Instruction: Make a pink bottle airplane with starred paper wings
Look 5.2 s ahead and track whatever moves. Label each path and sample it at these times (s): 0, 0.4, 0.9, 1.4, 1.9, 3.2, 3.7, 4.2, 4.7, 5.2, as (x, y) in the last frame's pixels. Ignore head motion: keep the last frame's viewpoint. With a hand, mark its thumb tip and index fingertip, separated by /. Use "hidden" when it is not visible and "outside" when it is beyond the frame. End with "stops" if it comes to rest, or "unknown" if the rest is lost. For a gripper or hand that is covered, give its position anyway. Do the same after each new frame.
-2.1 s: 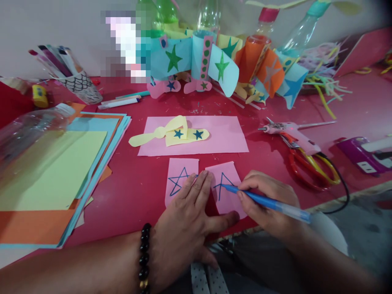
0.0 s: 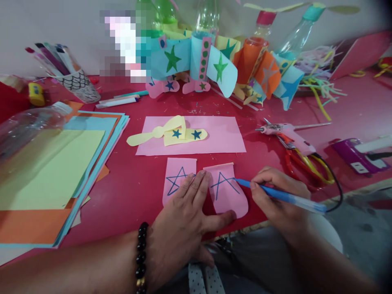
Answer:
blue marker pen: (281, 195) (290, 198) (278, 189) (275, 189) (276, 194) (276, 219) (276, 224) (272, 222) (272, 222) (279, 220)
left hand: (212, 270)/(234, 213) (219, 274)/(235, 213) (230, 278)/(240, 213) (226, 275)/(239, 211) (228, 273)/(239, 212) (227, 277)/(240, 212) (222, 276)/(240, 211) (224, 275)/(239, 212) (224, 277)/(232, 217) (227, 277)/(241, 214)
right hand: (252, 182)/(256, 188) (260, 182)/(262, 185) (253, 179)/(255, 183) (251, 177)/(253, 183) (251, 183)/(253, 188) (246, 210)/(249, 217) (247, 213)/(248, 222) (243, 214)/(243, 219) (246, 215)/(247, 223) (250, 211)/(251, 217)

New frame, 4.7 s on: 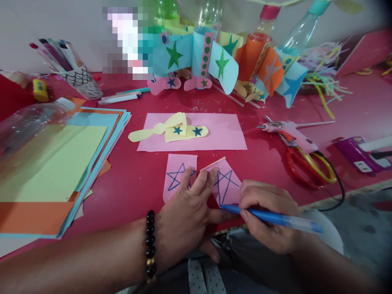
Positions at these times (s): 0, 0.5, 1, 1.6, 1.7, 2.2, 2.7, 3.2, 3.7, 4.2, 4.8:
blue marker pen: (272, 217) (279, 215) (262, 206) (256, 204) (255, 206) (256, 206) (269, 204) (290, 201) (294, 201) (290, 200) (299, 195)
left hand: (223, 271)/(232, 213) (226, 271)/(241, 210) (224, 272)/(240, 204) (225, 265)/(237, 203) (224, 266)/(235, 204) (226, 268)/(237, 204) (228, 268)/(239, 203) (224, 266)/(240, 206) (225, 265)/(239, 207) (227, 265)/(241, 207) (224, 266)/(243, 208)
right hand: (245, 210)/(247, 218) (249, 207)/(250, 212) (238, 199)/(236, 200) (234, 195)/(232, 197) (233, 197)/(231, 199) (233, 198)/(230, 200) (244, 194)/(241, 196) (259, 191)/(263, 196) (262, 189)/(267, 197) (263, 189)/(263, 196) (269, 186)/(271, 181)

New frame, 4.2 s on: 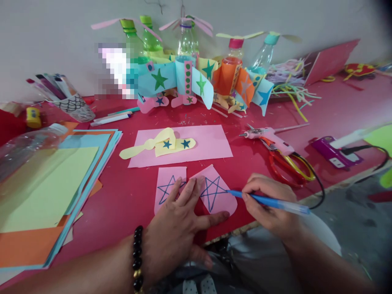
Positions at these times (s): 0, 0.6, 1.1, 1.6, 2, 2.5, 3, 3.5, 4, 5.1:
blue marker pen: (268, 202) (274, 195) (250, 206) (244, 204) (241, 208) (249, 210) (258, 194) (251, 194) (253, 199) (252, 199)
left hand: (219, 275)/(230, 213) (216, 276)/(231, 214) (211, 277)/(221, 210) (213, 271)/(221, 209) (214, 273)/(220, 208) (211, 277)/(221, 208) (204, 285)/(223, 215) (200, 286)/(223, 215) (202, 286)/(223, 215) (205, 283)/(223, 214)
right hand: (245, 194)/(246, 200) (250, 190)/(249, 185) (231, 201)/(229, 200) (227, 198)/(225, 196) (224, 202)/(221, 202) (230, 203)/(228, 204) (240, 193)/(237, 188) (235, 190)/(233, 187) (235, 196)/(233, 194) (235, 196)/(232, 193)

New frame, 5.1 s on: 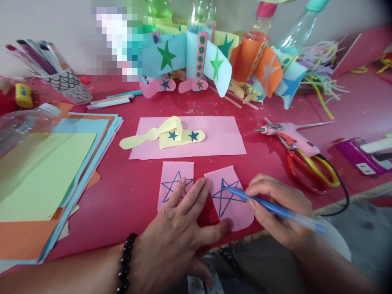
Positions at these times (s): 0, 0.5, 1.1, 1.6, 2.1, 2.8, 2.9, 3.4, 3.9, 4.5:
blue marker pen: (274, 208) (275, 210) (273, 207) (275, 208) (278, 208) (278, 206) (278, 208) (280, 209) (276, 212) (274, 219)
right hand: (252, 201)/(250, 198) (253, 203)/(250, 202) (252, 199)/(249, 196) (253, 201)/(250, 199) (255, 199)/(251, 198) (256, 199)/(253, 198) (256, 199)/(252, 200) (256, 199)/(254, 199) (253, 203)/(250, 202) (252, 212)/(249, 209)

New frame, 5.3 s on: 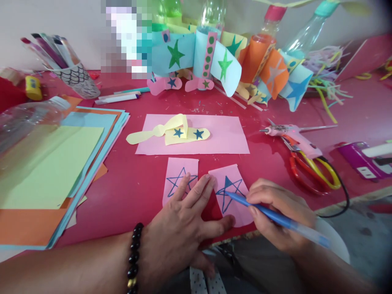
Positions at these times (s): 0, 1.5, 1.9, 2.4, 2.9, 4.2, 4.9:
blue marker pen: (276, 217) (276, 220) (278, 219) (274, 220) (275, 216) (276, 220) (297, 209)
right hand: (253, 208)/(250, 207) (253, 211)/(250, 209) (254, 210)/(251, 209) (253, 211)/(249, 209) (252, 206)/(251, 205) (253, 212)/(250, 208) (269, 199)/(269, 199)

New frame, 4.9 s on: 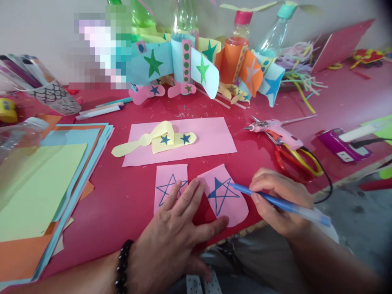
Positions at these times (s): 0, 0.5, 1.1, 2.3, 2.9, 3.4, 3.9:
blue marker pen: (280, 203) (271, 202) (277, 202) stops

